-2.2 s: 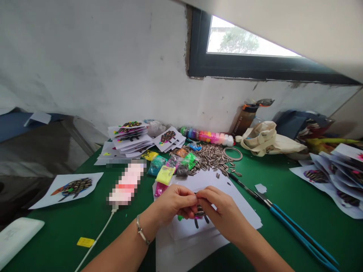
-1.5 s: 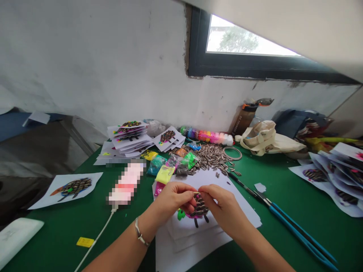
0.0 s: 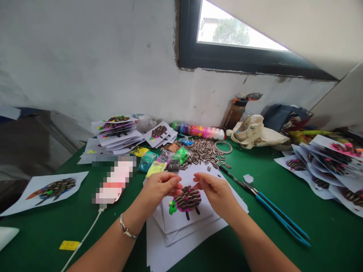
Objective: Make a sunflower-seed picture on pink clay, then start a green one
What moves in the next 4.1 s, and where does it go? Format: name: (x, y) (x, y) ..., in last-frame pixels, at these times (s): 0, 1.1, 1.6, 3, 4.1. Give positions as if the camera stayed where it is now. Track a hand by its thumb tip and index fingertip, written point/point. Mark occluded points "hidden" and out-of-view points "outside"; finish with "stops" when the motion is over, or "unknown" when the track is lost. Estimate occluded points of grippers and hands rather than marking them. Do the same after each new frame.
right hand: (200, 180)/(193, 178) (202, 194)/(196, 195) (203, 197)/(197, 197) (202, 203)/(197, 205) (198, 200)/(194, 203)

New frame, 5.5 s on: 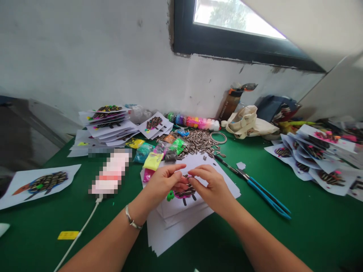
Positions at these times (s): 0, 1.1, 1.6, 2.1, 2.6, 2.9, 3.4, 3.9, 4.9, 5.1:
white card with sunflower-seed hedgehog on pink clay: (183, 191) (183, 191) (183, 191) (183, 191) (183, 191) (183, 191) (185, 184) (191, 179) (184, 165) (184, 164)
left hand: (187, 173)/(186, 166) (178, 161)/(179, 167) (178, 162)/(179, 167) (177, 163)/(179, 168) (176, 162)/(177, 166) (174, 161)/(174, 166) (170, 159)/(169, 164) (171, 157)/(173, 162) (172, 159)/(169, 165) (169, 159)/(170, 161)
right hand: (191, 178)/(186, 176) (189, 188)/(186, 191) (187, 191)/(185, 195) (189, 191)/(185, 191) (201, 176)/(197, 177) (201, 173)/(197, 166) (202, 168)/(199, 170) (206, 164)/(207, 165) (202, 166)/(199, 165) (203, 163)/(201, 163)

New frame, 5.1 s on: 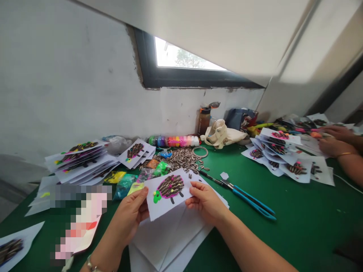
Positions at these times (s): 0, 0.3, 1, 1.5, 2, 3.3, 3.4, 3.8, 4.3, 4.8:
white card with sunflower-seed hedgehog on pink clay: (170, 190) (167, 176) (132, 153) stops
stack of large white paper sheets: (174, 234) (174, 234) (174, 234) (174, 234) (173, 232) (184, 229) (184, 229) (179, 234) (170, 234) (170, 234)
small blank white paper sheets: (160, 234) (160, 234) (160, 234) (160, 234) (160, 237) (171, 225) (171, 224) (165, 227) (162, 225) (162, 225)
left hand: (152, 189)/(154, 191) (144, 187)/(150, 189) (140, 185)/(151, 195) (165, 197)/(167, 203) (169, 208)/(174, 208) (194, 245)/(196, 217) (195, 243)/(197, 215) (192, 230)/(190, 206) (189, 231)/(193, 210) (190, 232)/(194, 207)
right hand: (186, 186)/(185, 186) (180, 174)/(185, 172) (141, 140)/(142, 140) (176, 180)/(175, 181) (179, 223)/(170, 207) (202, 186)/(198, 186) (200, 187)/(195, 184) (191, 184)/(182, 179) (192, 189)/(183, 185) (166, 185)/(161, 189)

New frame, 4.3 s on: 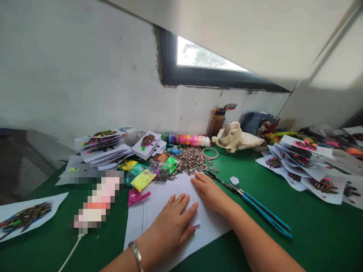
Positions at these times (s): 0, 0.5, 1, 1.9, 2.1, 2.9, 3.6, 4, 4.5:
small plastic bag of green clay: (170, 165) (170, 165) (166, 163) (177, 158) (177, 177) (177, 188) (178, 192) (177, 192) (181, 192)
left hand: (192, 226)/(198, 206) (192, 227)/(199, 203) (194, 226)/(199, 206) (180, 202)/(181, 187) (168, 185)/(164, 171) (176, 191)/(178, 190) (175, 193)/(178, 198) (177, 192)/(179, 196) (178, 193)/(180, 196)
right hand: (199, 186)/(190, 181) (173, 179)/(168, 181) (165, 166)/(166, 158) (181, 152)/(178, 152) (182, 167)/(182, 167) (175, 192)/(172, 188) (174, 193)/(171, 189) (175, 193)/(173, 193) (187, 181)/(184, 188)

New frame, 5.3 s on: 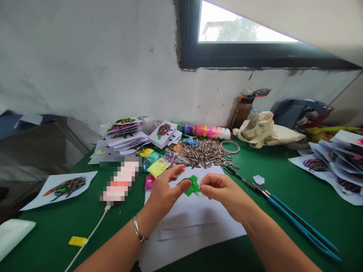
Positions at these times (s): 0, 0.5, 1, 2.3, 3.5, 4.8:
left hand: (190, 181)/(187, 174) (195, 186)/(193, 194) (194, 188)/(192, 196) (189, 179)/(188, 183) (194, 184)/(191, 184) (190, 178)/(185, 187)
right hand: (197, 188)/(203, 193) (191, 191)/(201, 198) (198, 188)/(192, 187) (200, 185)/(196, 190) (202, 180)/(197, 182) (198, 184)/(191, 189)

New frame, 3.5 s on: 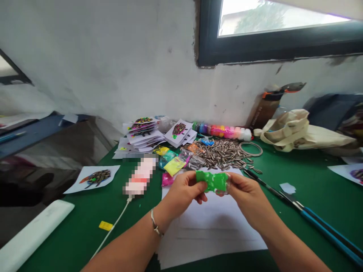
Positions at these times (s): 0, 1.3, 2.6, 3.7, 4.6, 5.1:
small plastic bag of green clay: (213, 181) (210, 190) (209, 190) (214, 184) (215, 185) (214, 188)
left hand: (211, 185)/(208, 185) (207, 179)/(201, 187) (207, 180)/(203, 183) (209, 181)/(203, 185) (211, 184)/(202, 186) (208, 178)/(204, 180)
right hand: (219, 181)/(214, 183) (215, 186)/(208, 190) (216, 187)/(208, 191) (216, 182)/(215, 192) stops

